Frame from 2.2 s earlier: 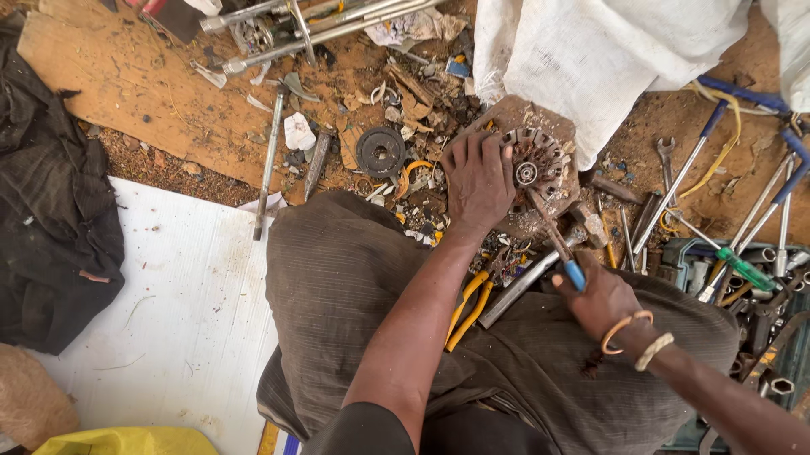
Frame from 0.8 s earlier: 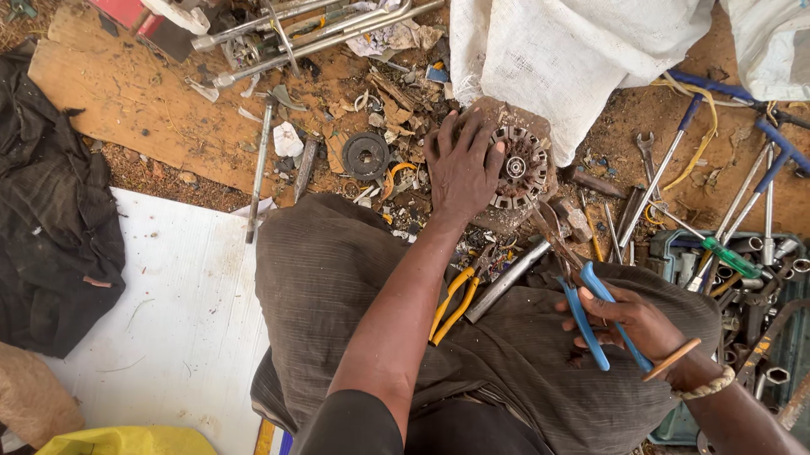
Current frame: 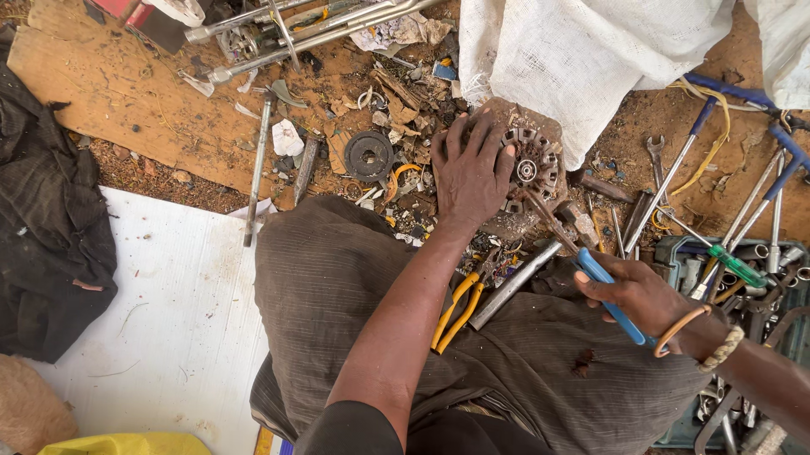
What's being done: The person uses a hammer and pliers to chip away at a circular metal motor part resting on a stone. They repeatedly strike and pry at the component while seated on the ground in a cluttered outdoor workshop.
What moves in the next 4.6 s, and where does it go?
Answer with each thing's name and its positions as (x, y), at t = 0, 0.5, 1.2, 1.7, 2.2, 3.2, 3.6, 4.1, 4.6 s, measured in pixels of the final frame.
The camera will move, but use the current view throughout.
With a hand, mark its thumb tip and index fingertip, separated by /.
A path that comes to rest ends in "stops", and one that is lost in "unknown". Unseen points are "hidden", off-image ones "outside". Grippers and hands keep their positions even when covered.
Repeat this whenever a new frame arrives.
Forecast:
blue-handled pliers: (576, 249) (582, 240) (590, 258) (598, 258) (598, 257) (566, 261) (579, 259) (561, 272) (570, 265)
right hand: (584, 275)/(589, 264) (589, 262)/(589, 268) (582, 290)/(604, 302) (598, 271)/(617, 307) (599, 272)/(621, 297) (568, 273)/(559, 301) (577, 272)/(584, 299) (542, 300)/(536, 283) (582, 292)/(571, 280)

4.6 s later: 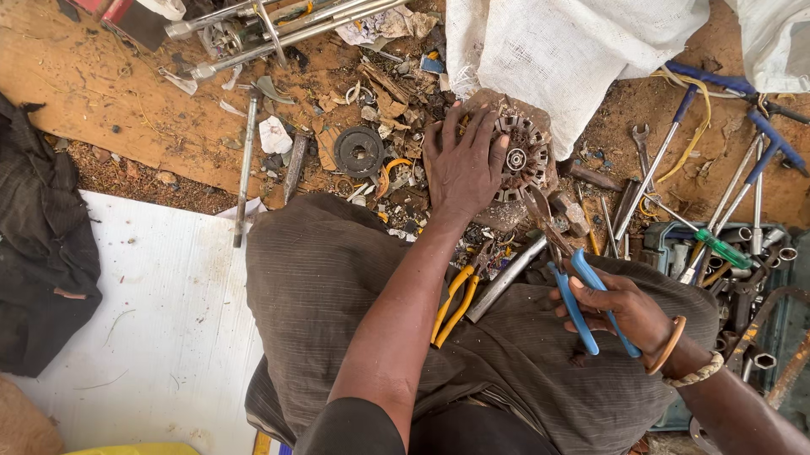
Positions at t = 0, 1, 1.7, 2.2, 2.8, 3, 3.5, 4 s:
blue-handled pliers: (562, 255) (554, 255) (537, 256) (537, 251) (553, 272) (541, 261) (536, 240) (624, 256)
right hand: (575, 281)/(563, 270) (572, 273)/(555, 273) (539, 281)/(527, 269) (519, 276)/(521, 283) (552, 306)/(544, 287) (549, 292)/(539, 283) (535, 262)/(519, 256) (612, 281)/(592, 268)

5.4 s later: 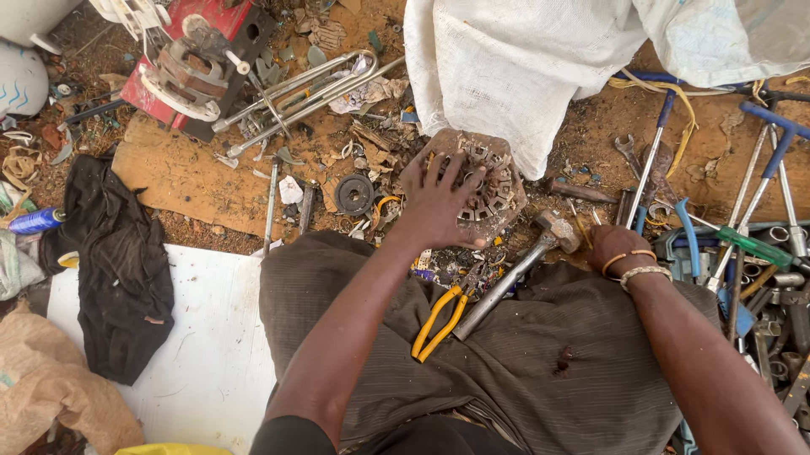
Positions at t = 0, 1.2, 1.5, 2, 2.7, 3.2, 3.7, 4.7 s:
thin yellow screwdriver: (583, 231) (555, 217) (553, 220) (544, 211) (543, 224) (548, 233) (541, 227) (548, 229)
left hand: (482, 240)/(477, 169) (501, 233)/(472, 148) (502, 235)/(474, 150) (500, 237)/(478, 151) (509, 229)/(476, 147) (497, 242)/(459, 158) (500, 230)/(468, 150) (498, 229)/(468, 151)
right hand: (589, 245)/(598, 238) (579, 236)/(579, 218) (577, 242)/(574, 223) (564, 214)/(559, 211) (567, 233)/(564, 233) (578, 252)/(577, 247) (559, 245)/(557, 240) (579, 253)/(578, 253)

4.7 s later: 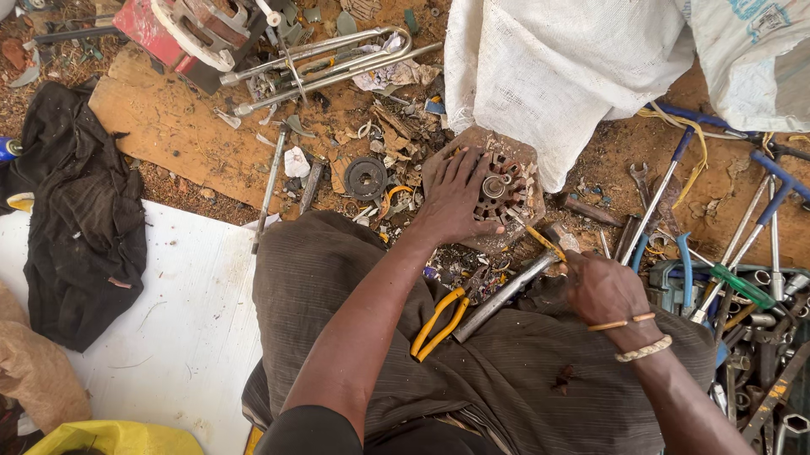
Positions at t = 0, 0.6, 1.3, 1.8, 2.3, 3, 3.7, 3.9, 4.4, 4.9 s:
left hand: (502, 236)/(484, 154) (517, 224)/(472, 155) (501, 242)/(483, 152) (513, 235)/(469, 160) (504, 243)/(488, 149) (509, 235)/(483, 148) (504, 239)/(493, 141) (500, 246)/(494, 146) (495, 249)/(490, 148) (501, 251)/(492, 152)
right hand: (575, 270)/(573, 270) (577, 246)/(576, 244) (541, 260)/(545, 260) (572, 271)/(575, 263) (578, 276)/(574, 267) (555, 257)/(562, 259) (573, 277)/(573, 275) (575, 276)/(574, 273) (571, 261)/(570, 249) (574, 288)/(571, 288)

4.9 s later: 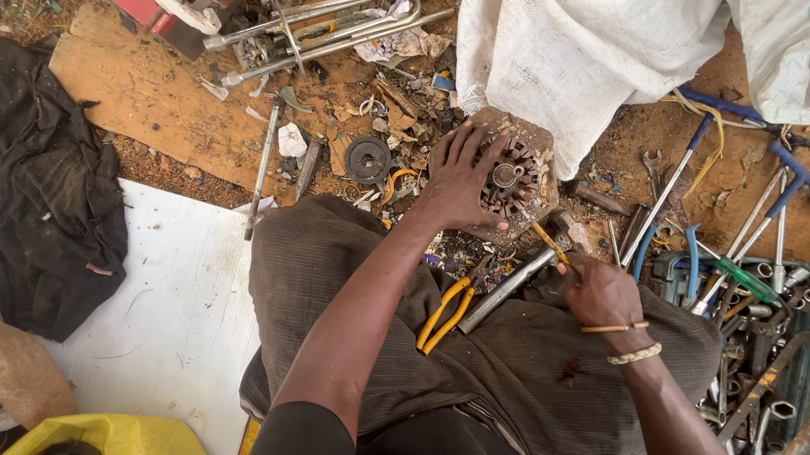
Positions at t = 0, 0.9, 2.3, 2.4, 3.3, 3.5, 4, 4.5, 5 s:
thin yellow screwdriver: (548, 240) (549, 244) (548, 246) (557, 246) (561, 223) (555, 224) (556, 217) (553, 235) (547, 221)
left hand: (506, 237)/(502, 134) (513, 240)/(497, 139) (513, 234)/(509, 143) (515, 233)/(511, 143) (516, 221)/(498, 141) (517, 220)/(498, 138) (520, 216)/(494, 137) (523, 213)/(488, 141) (516, 225)/(516, 131)
right hand: (576, 275)/(571, 274) (572, 272)/(571, 268) (575, 282)/(575, 273) (573, 277)/(577, 270) (583, 246)/(587, 252) (568, 240)/(573, 243) (565, 239)/(576, 244) (577, 257)/(577, 257) (554, 237)/(564, 239)

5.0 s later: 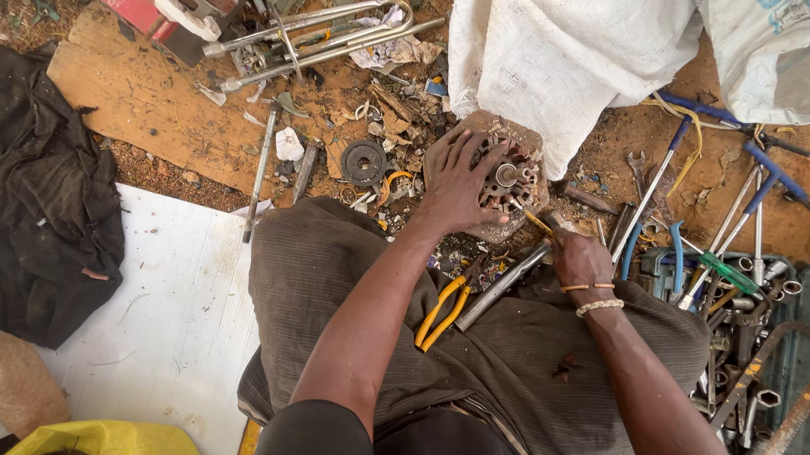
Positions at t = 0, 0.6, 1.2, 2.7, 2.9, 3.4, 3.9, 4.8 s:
circular slotted metal motor part: (505, 177) (504, 172) (504, 173) (505, 172) (502, 163) (507, 176) (502, 171) (487, 175)
thin yellow screwdriver: (538, 222) (538, 215) (540, 233) (542, 217) (542, 196) (534, 216) (533, 201) (516, 205)
left hand: (509, 226)/(506, 135) (507, 219)/(500, 136) (502, 224)/(501, 135) (502, 221)/(488, 140) (511, 213)/(488, 134) (513, 215)/(494, 143) (502, 209)/(496, 135) (490, 218)/(485, 140)
right hand: (545, 238)/(555, 240) (546, 230)/(554, 235) (565, 260)/(561, 253) (574, 244)/(580, 246) (585, 235)/(597, 240) (564, 262)/(549, 217) (570, 222)/(555, 209) (555, 237)/(530, 210)

